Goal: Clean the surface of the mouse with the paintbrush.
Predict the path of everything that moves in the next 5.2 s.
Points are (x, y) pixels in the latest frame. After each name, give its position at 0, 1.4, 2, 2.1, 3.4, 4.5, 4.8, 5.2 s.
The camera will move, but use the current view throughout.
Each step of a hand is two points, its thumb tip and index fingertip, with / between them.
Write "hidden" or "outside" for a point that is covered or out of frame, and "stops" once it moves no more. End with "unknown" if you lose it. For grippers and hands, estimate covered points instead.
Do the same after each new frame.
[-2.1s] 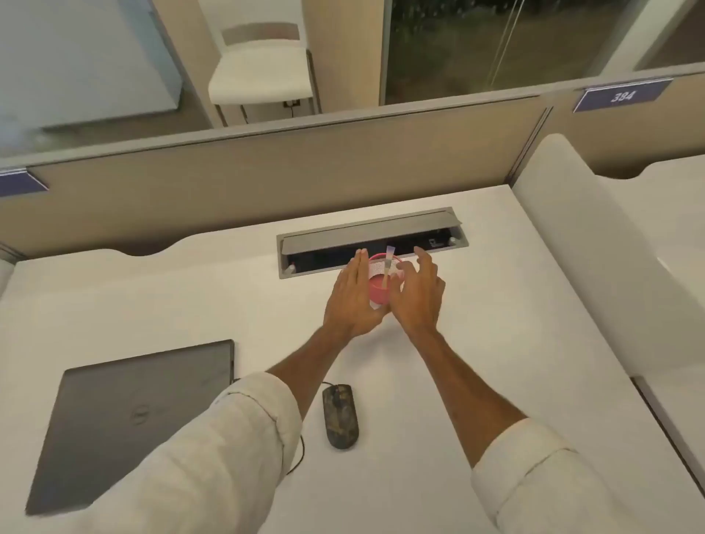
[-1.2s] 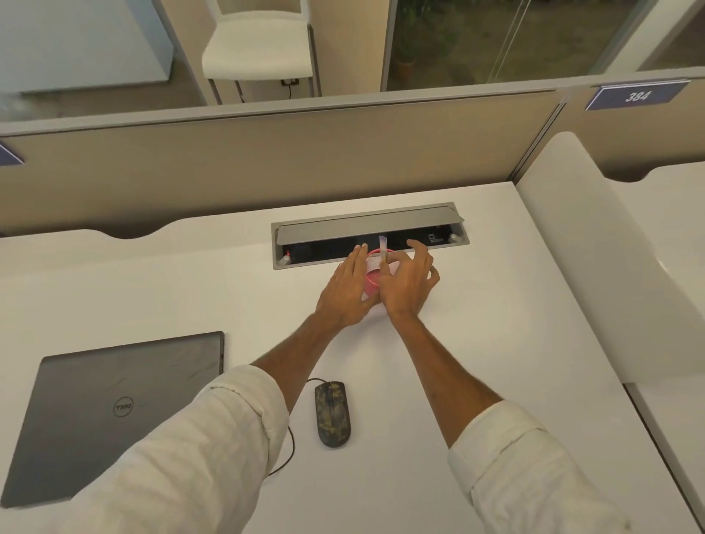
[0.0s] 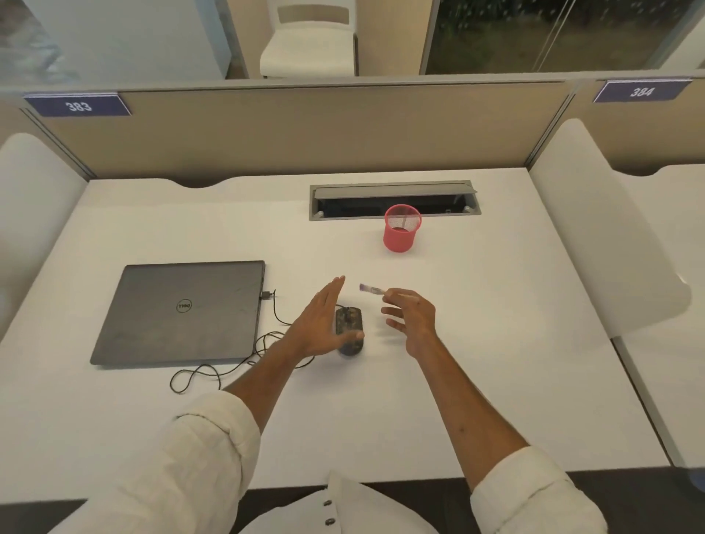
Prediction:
small wooden-handled paintbrush: (383, 293) (375, 319) (374, 319) (374, 319) (407, 393) outside outside outside
black wired computer mouse: (349, 330) (347, 331) (345, 330) (346, 330) (366, 399) outside stops
left hand: (362, 331)/(341, 278) (358, 359)/(336, 298) (359, 359)/(338, 301) (360, 359)/(338, 302) (381, 450)/(361, 367) outside/(369, 506) outside/(370, 515) outside/(371, 507)
right hand: (387, 296)/(388, 294) (379, 307)/(369, 318) (379, 298)/(369, 317) (379, 301)/(369, 317) (413, 377)/(399, 390) (439, 521)/(427, 531) (431, 528)/outside outside

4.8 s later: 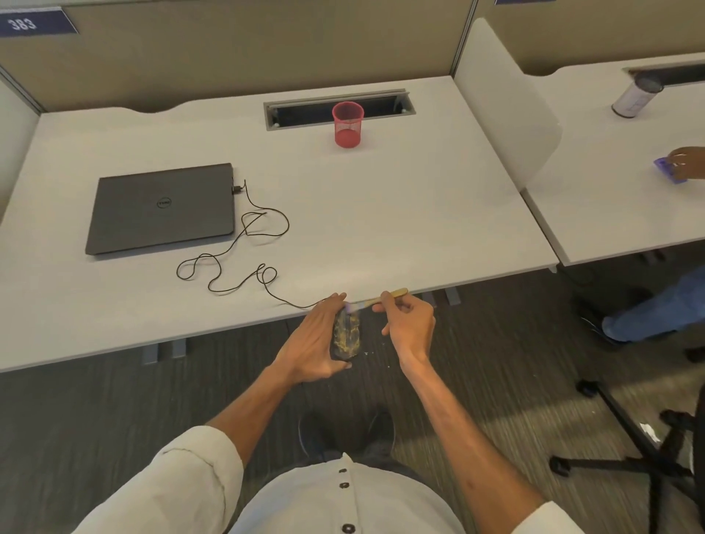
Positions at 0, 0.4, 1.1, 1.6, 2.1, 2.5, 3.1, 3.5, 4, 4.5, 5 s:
small wooden-handled paintbrush: (378, 299) (396, 299) (396, 307) (402, 314) (407, 315) (408, 319) (411, 323) (395, 325) (406, 326) (417, 328) (415, 327)
black wired computer mouse: (346, 331) (347, 329) (360, 334) (365, 331) (366, 330) (365, 326) (363, 325) (364, 324) (365, 325) (366, 322) (367, 316)
left hand: (357, 365)/(344, 301) (358, 362)/(344, 297) (371, 368)/(361, 303) (376, 366)/(363, 301) (377, 363)/(364, 299) (378, 358)/(362, 295) (376, 357)/(360, 293) (377, 357)/(361, 294) (378, 358)/(362, 296) (383, 355)/(361, 293) (384, 348)/(361, 287)
right hand: (388, 292)/(380, 303) (407, 293)/(398, 305) (409, 302)/(402, 308) (415, 309)/(409, 315) (418, 310)/(412, 315) (420, 315)/(413, 321) (422, 318)/(416, 325) (407, 320)/(402, 326) (419, 323)/(412, 327) (429, 325)/(422, 329) (427, 324)/(420, 331)

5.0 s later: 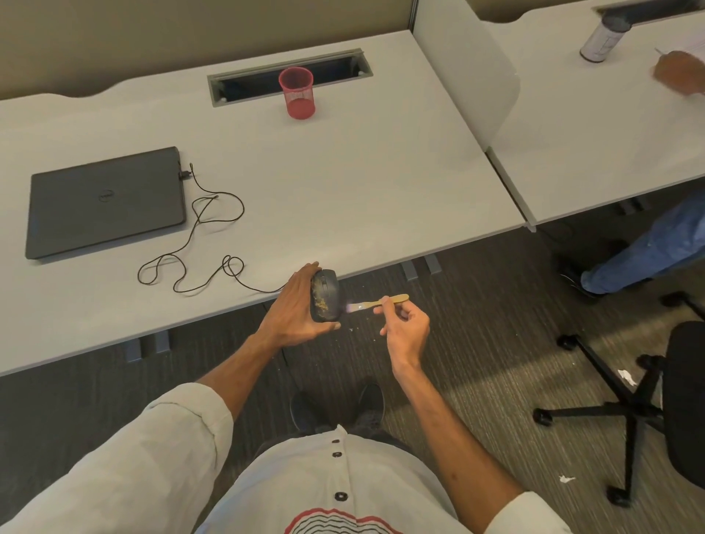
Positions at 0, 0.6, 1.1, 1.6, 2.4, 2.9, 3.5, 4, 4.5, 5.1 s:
small wooden-handled paintbrush: (377, 303) (378, 308) (387, 308) (355, 320) (348, 311) (333, 322) (328, 329) (326, 332) (337, 324) (334, 321)
black wired computer mouse: (325, 296) (326, 298) (329, 301) (333, 296) (337, 290) (338, 290) (335, 293) (336, 297) (340, 298) (344, 295)
left hand: (344, 327)/(318, 267) (345, 331)/(319, 269) (347, 332)/(321, 271) (355, 323)/(323, 268) (361, 317)/(326, 263) (358, 323)/(325, 264) (355, 326)/(323, 267) (355, 328)/(324, 269) (358, 321)/(329, 270) (356, 317)/(332, 267)
right hand: (388, 298)/(382, 306) (388, 305)/(382, 310) (397, 306)/(390, 312) (358, 320)/(360, 318) (355, 318)/(358, 311) (337, 327)/(340, 320) (331, 334)/(334, 326) (327, 340)/(331, 331) (338, 339)/(341, 322) (335, 341)/(337, 319)

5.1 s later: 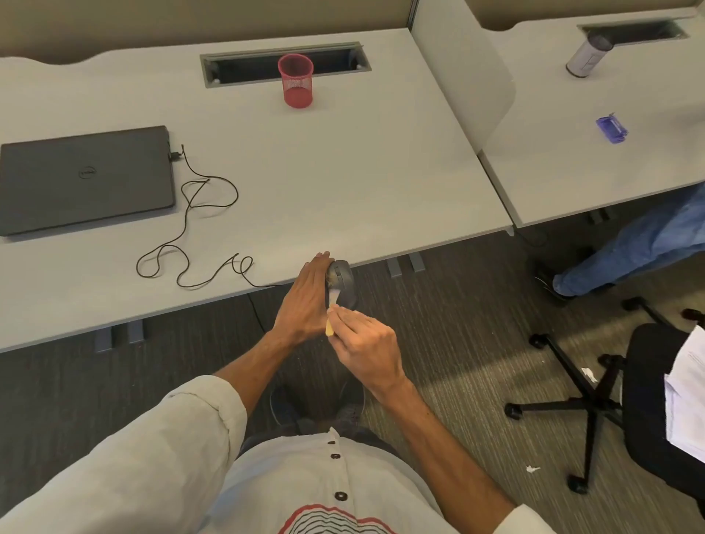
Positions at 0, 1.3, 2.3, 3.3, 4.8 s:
small wooden-handled paintbrush: (332, 312) (337, 310) (358, 281) (353, 280) (331, 282)
black wired computer mouse: (342, 286) (347, 287) (342, 292) (344, 292) (344, 272)
left hand: (353, 308)/(330, 258) (360, 310)/(341, 258) (360, 323)/(334, 261) (359, 320)/(338, 260) (352, 302)/(336, 246)
right hand: (332, 331)/(335, 310) (341, 323)/(342, 303) (368, 282)/(361, 281) (365, 281)/(359, 281) (339, 293)/(337, 279)

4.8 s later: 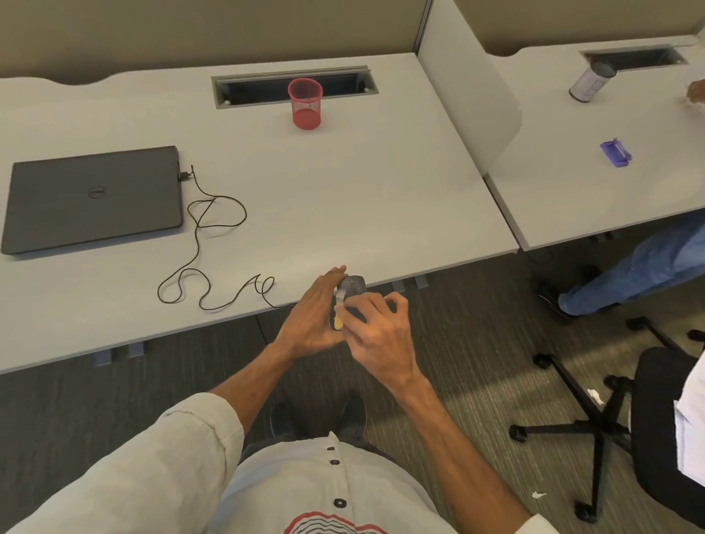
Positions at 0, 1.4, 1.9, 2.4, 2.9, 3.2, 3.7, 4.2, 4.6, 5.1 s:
small wooden-handled paintbrush: (339, 308) (350, 314) (352, 316) (355, 321) (366, 312) (363, 299) (377, 285) (381, 286) (378, 303) (372, 299)
left hand: (359, 328)/(344, 271) (360, 333)/(338, 270) (360, 330)/(335, 268) (363, 327)/(337, 265) (366, 327)/(338, 263) (367, 328)/(339, 265) (367, 330)/(338, 266) (366, 331)/(336, 266) (363, 333)/(332, 268) (364, 326)/(332, 262)
right hand: (346, 320)/(344, 306) (354, 318)/(352, 311) (356, 322)/(353, 315) (360, 328)/(356, 319) (368, 317)/(366, 312) (368, 307)/(366, 298) (378, 283)/(380, 283) (385, 282)/(386, 283) (382, 295)/(382, 304) (376, 290)/(376, 298)

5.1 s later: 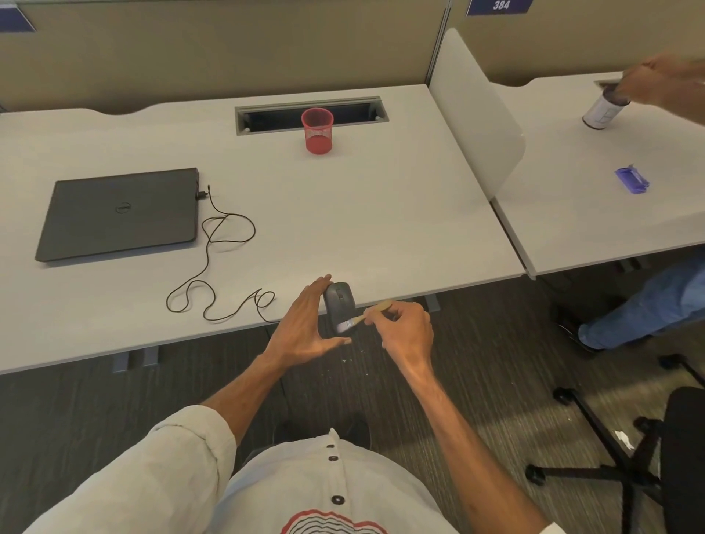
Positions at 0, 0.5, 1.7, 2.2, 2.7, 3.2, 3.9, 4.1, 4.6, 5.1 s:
small wooden-handled paintbrush: (365, 316) (357, 314) (361, 319) (362, 323) (378, 321) (378, 316) (378, 302) (367, 303) (333, 299) (326, 292)
black wired computer mouse: (340, 308) (339, 305) (327, 303) (328, 301) (336, 306) (337, 303) (331, 297) (330, 296) (324, 300) (324, 305)
left hand: (355, 343)/(328, 279) (354, 338)/(328, 275) (344, 336)/(315, 272) (346, 334)/(313, 272) (353, 336)/(321, 277) (355, 332)/(320, 273) (349, 325)/(317, 269) (346, 325)/(316, 268) (338, 330)/(312, 271) (339, 335)/(314, 268)
right hand: (369, 307)/(368, 315) (357, 310)/(358, 313) (362, 313)/(363, 315) (363, 319)/(365, 319) (382, 320)/(383, 317) (382, 317)/(382, 315) (384, 301)/(382, 297) (373, 299)/(371, 298) (341, 290)/(335, 293) (332, 295)/(331, 294)

